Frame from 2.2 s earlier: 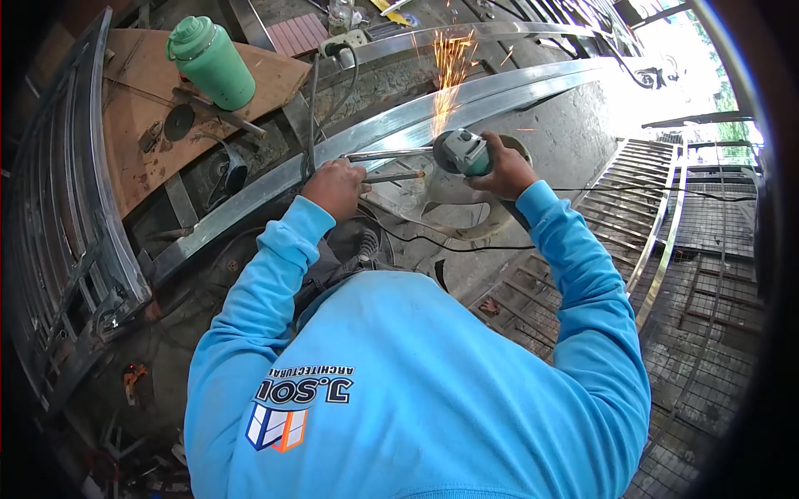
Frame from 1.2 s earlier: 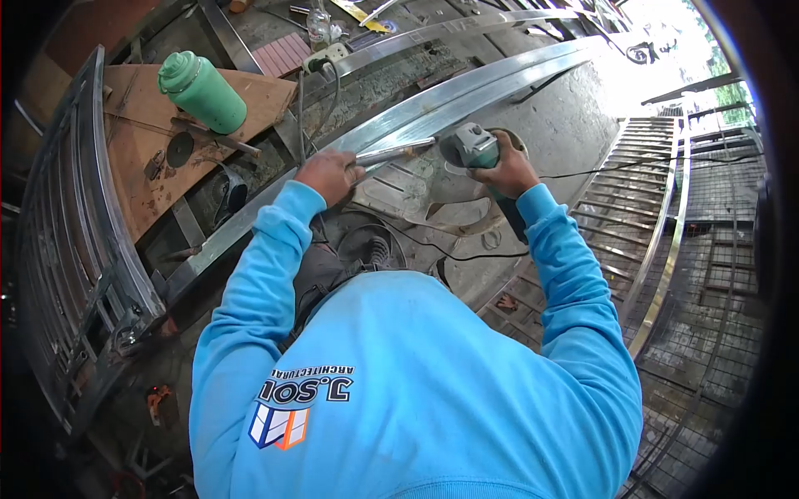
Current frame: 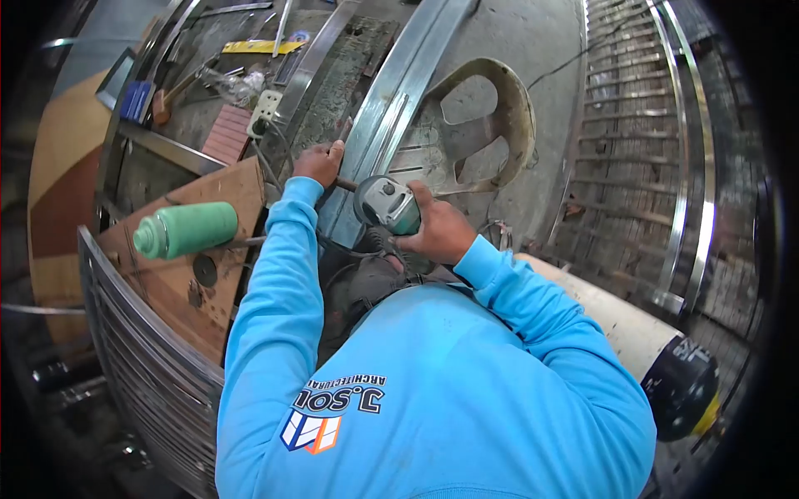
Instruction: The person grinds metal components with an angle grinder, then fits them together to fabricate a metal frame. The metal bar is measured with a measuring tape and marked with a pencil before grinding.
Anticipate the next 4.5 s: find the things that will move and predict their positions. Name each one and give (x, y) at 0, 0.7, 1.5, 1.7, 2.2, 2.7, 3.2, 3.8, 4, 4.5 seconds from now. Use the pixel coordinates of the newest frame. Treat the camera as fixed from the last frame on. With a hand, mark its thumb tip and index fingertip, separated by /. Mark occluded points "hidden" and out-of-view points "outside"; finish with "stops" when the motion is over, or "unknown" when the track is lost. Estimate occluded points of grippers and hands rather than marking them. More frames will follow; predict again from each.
green angle grinder: (399, 215) (419, 125) (401, 186) (412, 127) (409, 98) (449, 77) (500, 217) (494, 224) (473, 216) (454, 173)
U-shaped steel rod piece: (365, 177) (368, 179) (357, 183) (367, 179) (366, 176) (367, 168) (333, 142) (359, 175) (359, 174) (357, 168)
left hand: (339, 141)/(330, 150) (337, 136)/(339, 142) (337, 137)/(338, 143) (337, 136)/(340, 139) (335, 136)/(340, 141) (345, 142)/(339, 134) (323, 165)/(315, 160) (339, 164)/(336, 165) (334, 157)/(324, 158) (329, 161)/(326, 156)
right hand: (400, 243)/(412, 184) (408, 150)/(433, 106) (394, 214)/(411, 159) (410, 153)/(426, 103) (412, 122)/(415, 66) (439, 103)/(463, 58) (481, 227)/(520, 199) (473, 238)/(513, 198) (453, 229)/(492, 190) (445, 194)/(466, 145)

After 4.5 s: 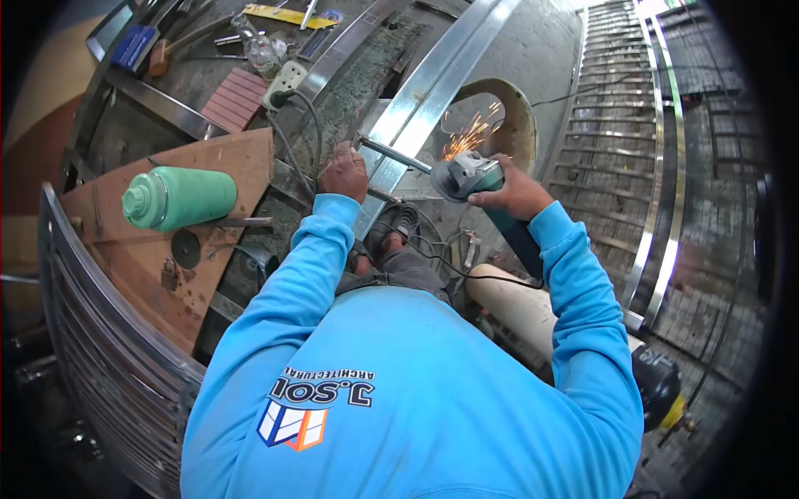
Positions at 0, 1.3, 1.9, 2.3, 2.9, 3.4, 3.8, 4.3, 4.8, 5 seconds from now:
green angle grinder: (482, 182) (415, 141) (439, 164) (432, 173) (469, 180) (455, 177) (524, 196) (497, 220) (473, 195) (467, 170)
U-shaped steel rod piece: (380, 161) (380, 191) (375, 156) (372, 155) (382, 160) (380, 159) (394, 163) (416, 151) (411, 137) (412, 126)
left hand: (353, 148)/(348, 143) (354, 151)/(350, 146) (355, 150)/(350, 144) (352, 154)/(350, 154) (354, 154)/(350, 147) (355, 149)/(350, 142) (366, 142)/(360, 135) (400, 118)/(407, 111) stops
right hand: (475, 201)/(492, 159) (416, 170)/(427, 119) (446, 187)/(443, 133) (443, 197)/(431, 141) (467, 203)/(471, 150) (458, 204)/(463, 148) (515, 213)/(533, 178) (501, 226)/(488, 203) (471, 207)/(470, 175) (464, 185)/(464, 153)

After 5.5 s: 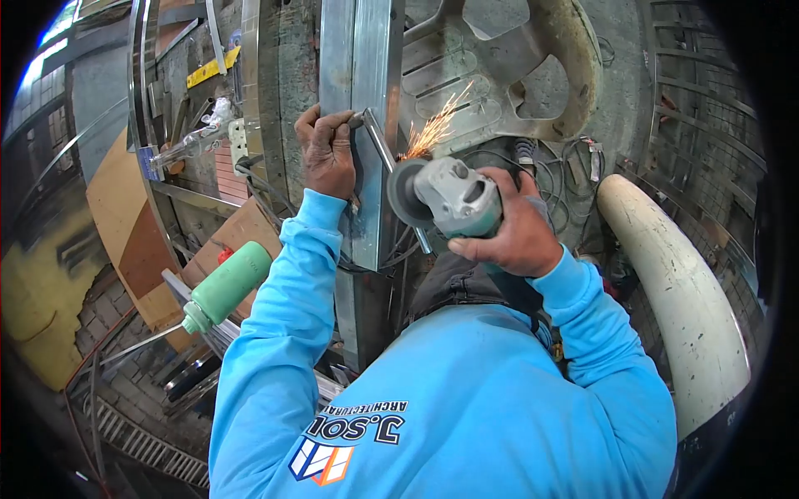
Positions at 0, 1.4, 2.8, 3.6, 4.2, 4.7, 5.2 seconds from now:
green angle grinder: (473, 213) (474, 284) (448, 207) (449, 209) (542, 304) (486, 282) (414, 240)
U-shaped steel rod piece: (376, 140) (371, 169) (393, 222) (395, 218) (373, 168) (341, 158) (337, 178)
left hand: (344, 127)/(347, 117) (340, 139)/(347, 129) (347, 139)/(352, 131) (347, 140)/(350, 130) (325, 155)/(317, 142) (288, 116)/(291, 115) (287, 119)/(300, 119)
right hand: (458, 247)/(480, 173) (470, 308)/(473, 250) (429, 237)/(454, 162) (427, 234)/(449, 162) (516, 331)/(560, 261) (480, 314)/(490, 232) (444, 269)/(396, 193)

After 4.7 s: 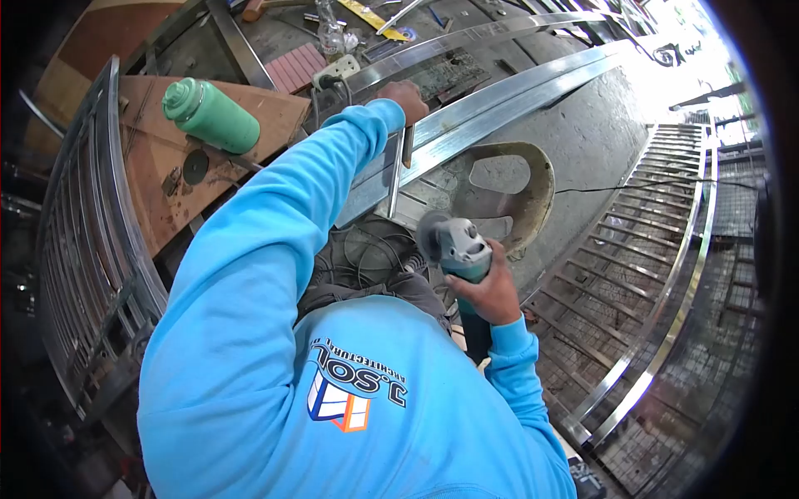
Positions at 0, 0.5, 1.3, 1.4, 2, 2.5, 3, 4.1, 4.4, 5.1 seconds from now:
green angle grinder: (467, 262) (428, 221) (428, 155) (427, 160) (428, 164) (434, 151) (430, 148) (479, 250) (493, 219) (411, 156)
U-shaped steel rod piece: (402, 152) (396, 155) (385, 156) (385, 158) (383, 155) (384, 155) (381, 153) (395, 135) (407, 136) (393, 116)
left hand: (420, 107)/(412, 106) (421, 108)/(415, 114) (412, 108)/(412, 113) (412, 108)/(412, 112) (409, 107)/(411, 114) (410, 108)/(412, 115) (408, 105)/(411, 108) (379, 83)/(378, 85) (381, 110)/(377, 125) (380, 107)/(375, 121)
right hand: (450, 280)/(486, 238) (432, 248)/(440, 193) (431, 177)/(441, 129) (431, 187)/(438, 138) (428, 188)/(436, 138) (430, 175)/(446, 131) (431, 173)/(441, 126) (472, 275)/(493, 227) (477, 233)/(509, 198) (405, 186)/(435, 137)

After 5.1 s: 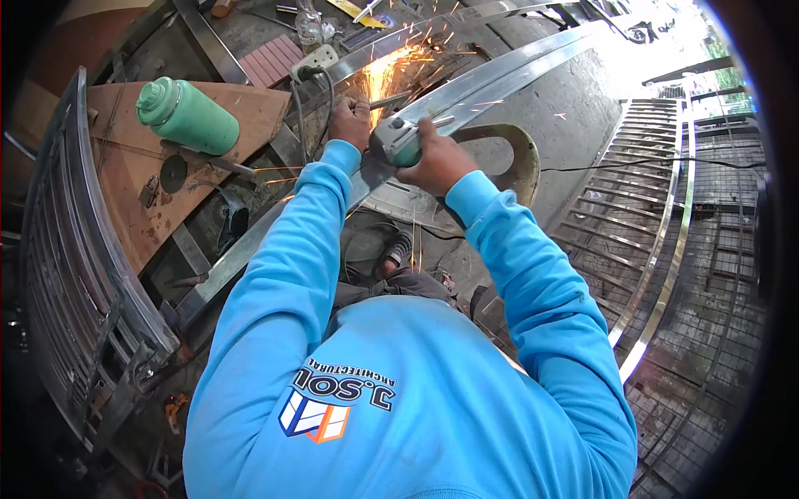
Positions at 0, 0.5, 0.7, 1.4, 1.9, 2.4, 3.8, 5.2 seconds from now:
green angle grinder: (403, 145) (427, 130) (398, 140) (400, 125) (497, 123) (443, 138) (520, 152) (481, 109)
U-shaped steel rod piece: (381, 105) (375, 126) (379, 102) (374, 124) (380, 135) (378, 145) (410, 155) (427, 117)
left hand: (367, 95)/(360, 110) (359, 96)/(354, 108) (359, 95)/(354, 107) (362, 95)/(358, 108) (355, 103)/(350, 118) (357, 99)/(350, 114) (499, 193)/(488, 178) (445, 123)/(425, 108)
right hand: (400, 175)/(426, 124) (423, 155)/(454, 108) (395, 170)/(423, 118) (401, 154)/(425, 104) (483, 138)/(515, 120) (436, 163)/(465, 123) (548, 138)/(518, 133) (484, 104)/(462, 115)

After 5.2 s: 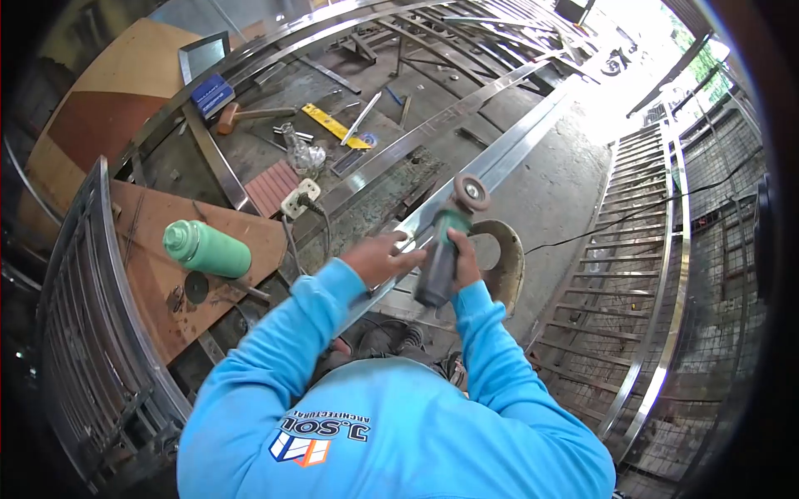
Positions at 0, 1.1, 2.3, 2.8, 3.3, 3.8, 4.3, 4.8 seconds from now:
green angle grinder: (449, 233) (389, 196) stops
U-shaped steel rod piece: (402, 249) (356, 285) (265, 384) (306, 368) (449, 383) (468, 372) (490, 357) (519, 336)
short steel tube pieces: (293, 133) (293, 133) (293, 133) (293, 133) (293, 133) (297, 126) (290, 120) (281, 113)
left hand: (415, 257)/(401, 240) (350, 299)/(341, 290) (270, 403)/(267, 399) (300, 385)/(322, 363) (263, 152)/(265, 150) (301, 133)/(306, 121) (295, 128)/(295, 122) (294, 113)/(285, 102)
right hand: (451, 230)/(433, 242) (414, 203)/(390, 187) (362, 360)/(345, 325) (312, 380)/(315, 353) (449, 399)/(460, 378) (450, 459)/(460, 457) (473, 433)/(477, 434) (558, 364)/(565, 345)

